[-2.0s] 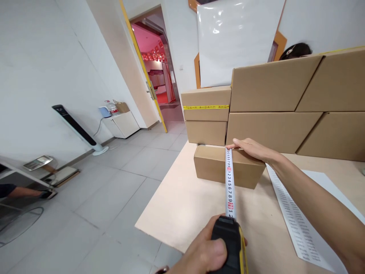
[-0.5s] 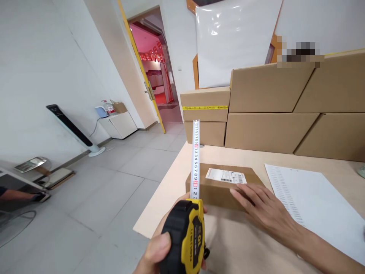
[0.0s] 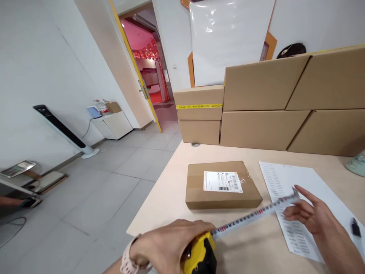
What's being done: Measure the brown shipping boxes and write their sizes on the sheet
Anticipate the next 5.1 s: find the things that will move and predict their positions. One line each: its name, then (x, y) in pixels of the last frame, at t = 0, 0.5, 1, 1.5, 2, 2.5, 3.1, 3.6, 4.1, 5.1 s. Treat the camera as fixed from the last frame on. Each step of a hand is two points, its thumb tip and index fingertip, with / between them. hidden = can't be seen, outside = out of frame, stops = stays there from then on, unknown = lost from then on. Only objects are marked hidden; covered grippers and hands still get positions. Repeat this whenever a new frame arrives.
yellow and black tape measure: (200, 255) (192, 247) (192, 234) (188, 218) stops
black and clear pen: (356, 231) (356, 231) (356, 231) outside outside outside outside outside outside outside
left hand: outside/(221, 234) (184, 273)/(211, 230) (179, 248)/(207, 215) outside (267, 180)/(276, 172) outside outside/(314, 271) outside/(313, 269) stops
right hand: (299, 206)/(284, 188) (286, 259)/(278, 248) (260, 230)/(251, 230) (353, 242)/(350, 236) (346, 168)/(343, 177) (335, 213)/(336, 231) (320, 246)/(330, 259) (314, 243)/(333, 265) (312, 243)/(331, 264) (313, 242)/(334, 265)

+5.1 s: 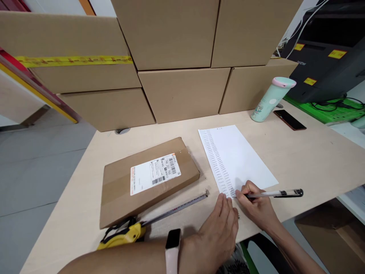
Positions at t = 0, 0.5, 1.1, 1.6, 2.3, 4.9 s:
yellow and black tape measure: (122, 237) (122, 237) (122, 237) (122, 237) (122, 237) (62, 249)
black and clear pen: (269, 194) (270, 195) (272, 194) (273, 194) (273, 194) (250, 174)
left hand: (234, 230)/(238, 211) (234, 230)/(238, 210) (233, 230)/(238, 210) (233, 232)/(238, 211) (232, 231)/(237, 211) outside/(13, 263)
right hand: (237, 190)/(248, 199) (238, 190)/(248, 199) (239, 189)/(249, 199) (240, 188)/(249, 199) (240, 188)/(250, 199) (184, 195)/(181, 185)

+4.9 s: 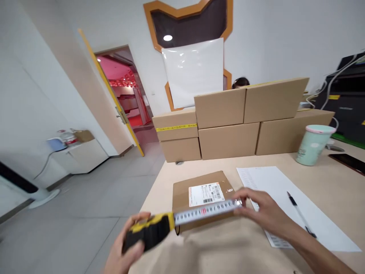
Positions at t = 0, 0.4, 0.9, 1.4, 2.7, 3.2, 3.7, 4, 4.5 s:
yellow and black tape measure: (149, 231) (159, 197) (142, 204) (138, 209) (157, 204) stops
left hand: (142, 236)/(148, 217) (158, 189)/(159, 193) (135, 195)/(139, 202) (127, 200)/(135, 207) (150, 205)/(150, 198) (149, 207)/(150, 199) stops
right hand: (232, 203)/(229, 198) (231, 179)/(229, 177) (227, 185)/(226, 185) (228, 188)/(224, 187) (227, 183)/(227, 183) (225, 183)/(227, 177) stops

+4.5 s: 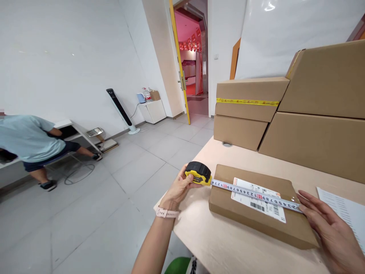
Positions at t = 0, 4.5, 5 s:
yellow and black tape measure: (198, 173) outside outside
left hand: (193, 174)/(195, 167) outside/(274, 264) outside/(274, 266)
right hand: (297, 203)/(298, 192) (251, 173)/(252, 172) (252, 174)/(252, 172)

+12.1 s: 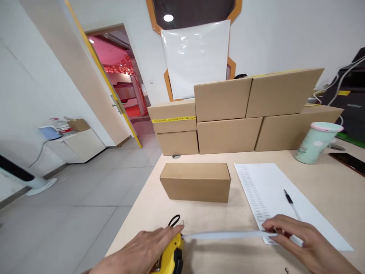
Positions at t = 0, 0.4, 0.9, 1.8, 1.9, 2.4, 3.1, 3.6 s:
yellow and black tape measure: (170, 257) (176, 246) (172, 227) (170, 224) stops
black and clear pen: (293, 208) (293, 208) (299, 214) (275, 151) (270, 155) (269, 160) (269, 162) (266, 162)
white printed paper sheet: (277, 199) (277, 199) (277, 199) (281, 208) (285, 217) (279, 217) (281, 220) (281, 220)
left hand: outside/(182, 228) (150, 265)/(188, 226) (153, 238)/(180, 206) (312, 245)/(279, 199) (316, 253)/(282, 208) (261, 194)/(250, 179) (266, 197)/(252, 179) (266, 197)/(252, 179)
right hand: (270, 232)/(265, 234) (247, 236)/(242, 240) (289, 201)/(297, 205) (260, 141)/(254, 148) (250, 150)/(251, 155) (250, 166)/(253, 171) (249, 165)/(255, 170) (249, 169)/(256, 173)

